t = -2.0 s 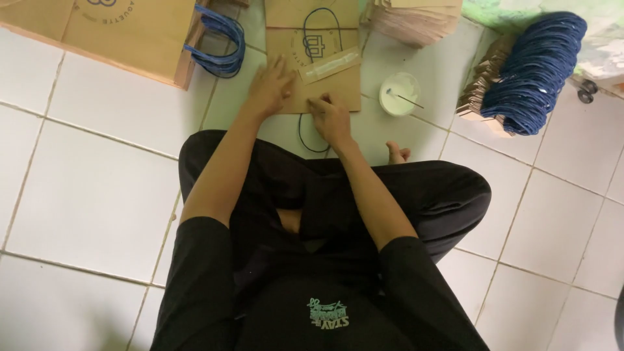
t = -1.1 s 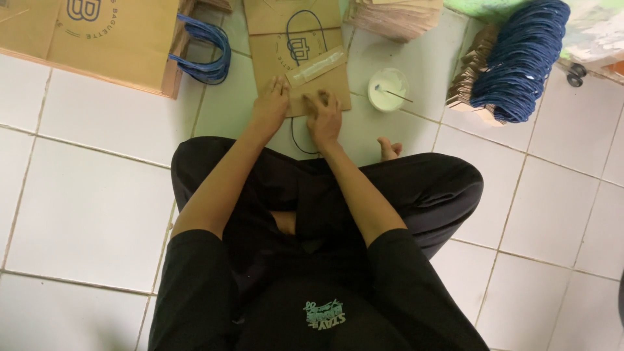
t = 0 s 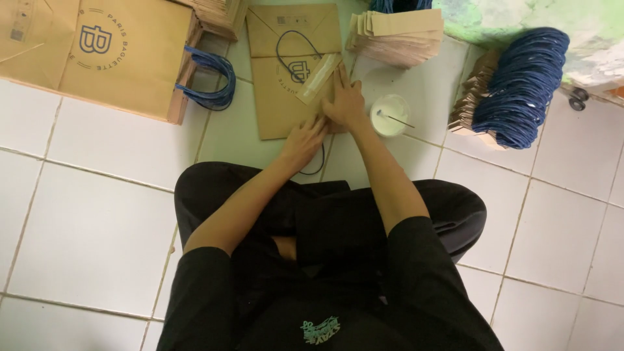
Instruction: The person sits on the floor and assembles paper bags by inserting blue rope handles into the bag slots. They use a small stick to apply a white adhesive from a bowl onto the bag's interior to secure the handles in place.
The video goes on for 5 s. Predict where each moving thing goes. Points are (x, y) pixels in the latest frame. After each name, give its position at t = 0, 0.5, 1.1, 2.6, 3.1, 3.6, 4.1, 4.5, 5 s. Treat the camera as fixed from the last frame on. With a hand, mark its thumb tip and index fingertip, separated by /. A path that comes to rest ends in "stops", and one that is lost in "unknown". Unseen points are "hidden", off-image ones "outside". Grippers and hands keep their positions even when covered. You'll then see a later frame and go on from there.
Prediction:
left hand: (317, 135)/(328, 120) (326, 141)/(337, 123) (325, 137)/(337, 119) (309, 139)/(318, 127) (309, 148)/(315, 122) (314, 140)/(320, 121) (305, 135)/(312, 115) (296, 118)/(302, 110) (319, 113)/(295, 99)
right hand: (323, 98)/(337, 67) (325, 96)/(332, 59) (339, 118)/(340, 111) (319, 116)/(326, 116) (327, 137)/(319, 117) (330, 135)/(322, 118) (324, 131)/(317, 120) (306, 141)/(301, 141) (340, 112)/(349, 93)

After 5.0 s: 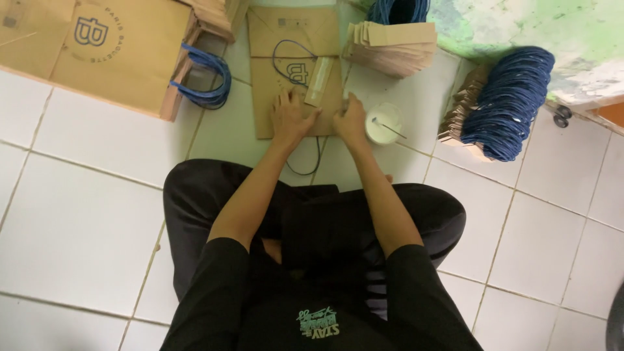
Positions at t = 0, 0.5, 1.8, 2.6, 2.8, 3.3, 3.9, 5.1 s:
brown paper bag with blue logo: (295, 72) (293, 72) (293, 75) (358, 80) (369, 81) (344, 80) (334, 78) (310, 71)
blue rope handle with paper strip: (304, 72) (301, 73) (280, 69) (244, 46) (244, 44) (249, 42) (263, 41) (295, 70)
left hand: (321, 110)/(298, 95) (318, 106)/(300, 95) (282, 108)/(271, 89) (269, 89)/(248, 70) (269, 88)/(247, 68) (271, 86)/(247, 67) (280, 86)/(258, 65) (268, 111)/(265, 79)
right hand: (341, 110)/(351, 93) (326, 111)/(334, 95) (330, 108)/(333, 94) (385, 94)/(384, 97) (394, 100)/(386, 96) (352, 96)/(345, 96) (330, 102)/(332, 95) (304, 146)/(307, 109)

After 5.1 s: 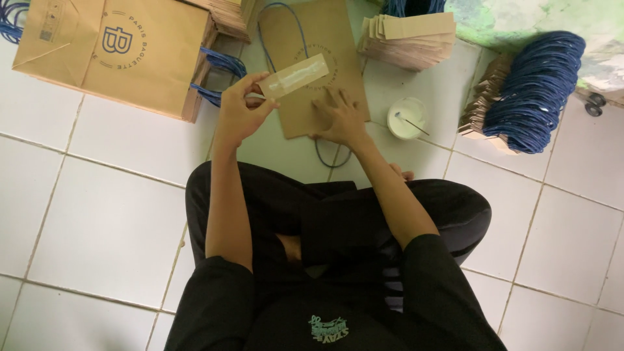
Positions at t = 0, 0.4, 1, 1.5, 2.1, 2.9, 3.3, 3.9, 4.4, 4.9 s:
blue rope handle with paper strip: (290, 59) (302, 87) (395, 87) (481, 67) (392, 154) (344, 135) (347, 125) (339, 125) (334, 137) (334, 138)
left hand: (272, 103)/(268, 73) (279, 110)/(288, 94) (302, 122)/(326, 118) (309, 120)/(324, 120) (306, 85)/(300, 88) (309, 85)/(305, 83) (308, 82)/(307, 81) (315, 96)/(313, 96) (317, 106)/(314, 104) (318, 108)/(313, 106)
right hand: (310, 140)/(313, 102) (360, 85)/(361, 55) (417, 81)/(411, 93) (490, 62)/(483, 63) (408, 171)/(400, 171) (350, 150)/(352, 162) (347, 139)/(348, 155) (321, 136)/(324, 151) (349, 135)/(354, 132) (351, 131)/(353, 133)

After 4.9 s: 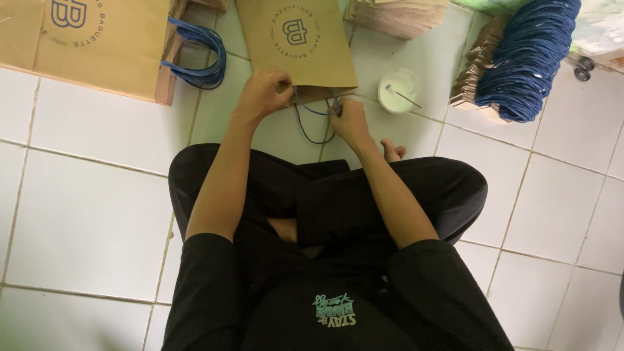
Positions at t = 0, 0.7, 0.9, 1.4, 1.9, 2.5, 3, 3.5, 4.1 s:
left hand: (295, 87)/(290, 85) (289, 87)/(287, 89) (288, 85)/(285, 88) (289, 85)/(285, 87) (288, 87)/(286, 89) (289, 86)/(287, 89) (299, 93)/(295, 90) (299, 102)/(305, 96) (300, 99)/(303, 82)
right hand: (332, 110)/(335, 112) (339, 110)/(333, 112) (334, 107)/(336, 112) (303, 125)/(306, 126) (303, 125)/(304, 126) (307, 127)/(307, 122) (354, 123)/(357, 121) (343, 116)/(340, 102) (324, 137)/(321, 134)

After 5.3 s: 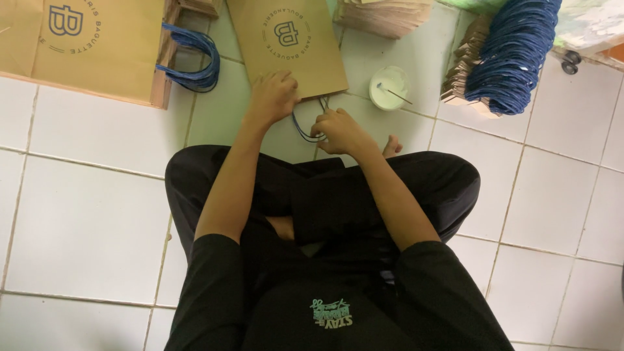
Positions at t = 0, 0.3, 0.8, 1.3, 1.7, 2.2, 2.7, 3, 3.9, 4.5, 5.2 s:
blue rope handle with paper strip: (310, 120) (308, 121) (309, 120) (308, 119) (307, 117) (307, 119) (296, 122) stops
left hand: (299, 99)/(294, 87) (285, 97)/(290, 85) (280, 105)/(287, 82) (276, 105)/(286, 83) (276, 104)/(284, 85) (279, 105)/(284, 84) (279, 95)/(280, 87) (280, 95)/(276, 84) (274, 97)/(272, 81) (276, 113)/(274, 89) (276, 109)/(267, 80)
right hand: (319, 144)/(314, 138) (320, 144)/(315, 135) (333, 119)/(335, 115) (323, 115)/(324, 110) (324, 113)/(323, 108) (327, 114)/(323, 109) (321, 97)/(319, 91) (295, 112)/(282, 91) (302, 104)/(296, 87) (292, 105)/(278, 87) (284, 106)/(273, 85)

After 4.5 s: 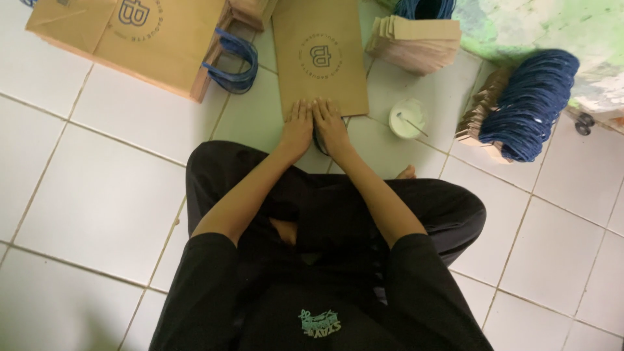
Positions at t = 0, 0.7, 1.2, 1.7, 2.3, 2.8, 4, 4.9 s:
left hand: (307, 127)/(309, 105) (307, 123)/(304, 96) (311, 143)/(307, 106) (303, 130)/(306, 105) (311, 128)/(312, 108) (310, 126)/(312, 106) (323, 126)/(330, 120) (322, 119)/(325, 116)
right hand: (323, 122)/(313, 103) (316, 122)/(309, 101) (317, 118)/(308, 101) (312, 132)/(307, 112) (318, 122)/(311, 108) (346, 128)/(335, 113) (338, 111)/(336, 103) (336, 112)/(335, 105)

